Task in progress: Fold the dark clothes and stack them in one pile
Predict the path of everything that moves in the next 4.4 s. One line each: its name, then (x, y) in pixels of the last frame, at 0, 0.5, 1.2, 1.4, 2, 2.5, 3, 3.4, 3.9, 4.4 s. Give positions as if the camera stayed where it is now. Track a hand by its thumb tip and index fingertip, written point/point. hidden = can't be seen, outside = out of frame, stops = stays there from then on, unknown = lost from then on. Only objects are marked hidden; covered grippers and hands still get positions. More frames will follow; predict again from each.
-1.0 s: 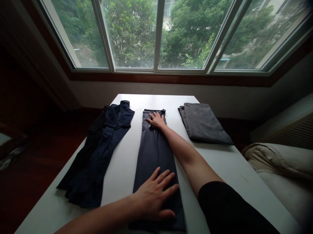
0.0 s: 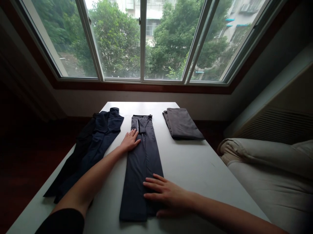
dark gray-blue shirt: (143, 157) (145, 157) (144, 153) (143, 159) (147, 193) (147, 167) (148, 166) (150, 161) (152, 158) (150, 156)
left hand: (140, 140)/(139, 132) (126, 219)/(143, 198) (131, 193)/(141, 185) (133, 205)/(143, 200) (134, 181)/(134, 190) (135, 142)/(133, 136) (143, 149)/(143, 140) (142, 143)/(142, 136) (137, 154)/(138, 145) (144, 188)/(151, 168)
right hand: (159, 217)/(144, 197) (168, 196)/(157, 191) (154, 192)/(147, 183) (157, 201)/(148, 198) (169, 182)/(161, 187) (159, 138)/(159, 136) (148, 155)/(149, 144) (145, 145)/(144, 137) (161, 157)/(160, 148) (165, 182)/(158, 166)

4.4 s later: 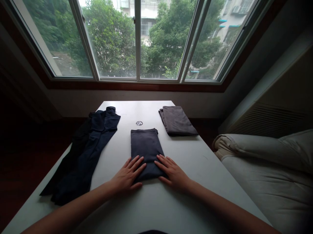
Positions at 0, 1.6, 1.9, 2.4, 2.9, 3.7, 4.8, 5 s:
dark gray-blue shirt: (147, 153) (181, 97) (182, 100) (179, 119) (180, 120) (182, 117) stops
navy button-up shirt: (90, 150) (90, 150) (90, 150) (90, 150) (90, 150) (140, 161) (133, 155) (133, 155)
right hand: (162, 177)/(155, 163) (198, 80)/(197, 80) (195, 106)/(194, 106) (180, 119)/(180, 115) (176, 126)/(177, 122) (157, 136)/(155, 133) (177, 119)/(180, 125) (177, 120)/(176, 125)

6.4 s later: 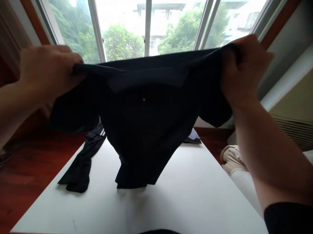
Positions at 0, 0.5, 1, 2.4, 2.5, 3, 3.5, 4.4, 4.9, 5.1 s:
navy button-up shirt: (146, 120) (139, 142) (135, 155) (136, 170) (136, 171) (136, 172) (138, 170) (140, 171) (137, 171) (136, 171)

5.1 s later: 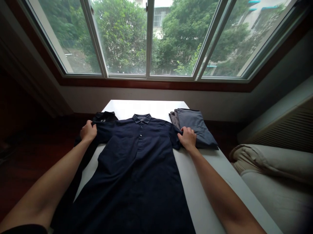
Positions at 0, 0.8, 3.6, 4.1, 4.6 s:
navy button-up shirt: (137, 173) (135, 171) (133, 171) (137, 169) (137, 166)
left hand: (96, 125)/(93, 124) (170, 230)/(178, 202) unknown
right hand: (179, 133)/(182, 132) (183, 127)/(180, 125) (151, 120)/(150, 118) (149, 120)/(149, 118) (140, 131)/(140, 128)

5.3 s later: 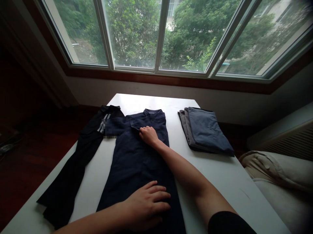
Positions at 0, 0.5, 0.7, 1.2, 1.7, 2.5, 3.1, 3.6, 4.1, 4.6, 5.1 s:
navy button-up shirt: (141, 166) (141, 164) (141, 164) (141, 159) (140, 164) (138, 164) (139, 165) (138, 165) (143, 168) (145, 168) (153, 169)
left hand: (162, 223)/(172, 210) (163, 222)/(172, 209) (163, 222)/(172, 209) (151, 182)/(157, 179) (131, 125)/(130, 125) (132, 126)/(133, 120) (119, 123)/(117, 119) (116, 118)/(115, 118) (146, 143)/(149, 134) (111, 190)/(114, 183) (149, 229)/(159, 211)
right hand: (140, 132)/(141, 133) (138, 131)/(137, 127) (140, 133)/(140, 126) (146, 127)/(146, 123) (147, 127)/(150, 121) (149, 126)/(151, 120) (148, 126)/(151, 120) (150, 125)/(151, 120) (161, 117)/(158, 119) (153, 121)/(153, 122) (163, 112)/(164, 110)

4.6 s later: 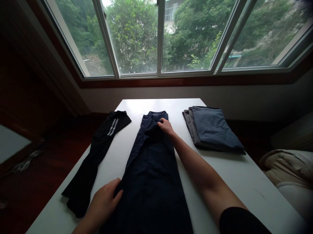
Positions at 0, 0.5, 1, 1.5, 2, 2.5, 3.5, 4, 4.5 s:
navy button-up shirt: (153, 169) (160, 170) (161, 170) (162, 168) (161, 170) (161, 168) (161, 168) (160, 163) (160, 167)
left hand: (121, 189)/(124, 183) (159, 228)/(168, 211) outside (166, 212)/(173, 193) (162, 145)/(165, 141) (169, 139)/(167, 131) (169, 138)/(169, 132) (174, 197)/(180, 178) outside/(186, 217)
right hand: (158, 123)/(159, 124) (168, 113)/(169, 112) (174, 125)/(172, 121) (169, 121)/(166, 116) (176, 123)/(177, 117) (176, 127)/(175, 123) (175, 125)/(173, 123) (166, 124)/(164, 121) (161, 130)/(162, 131)

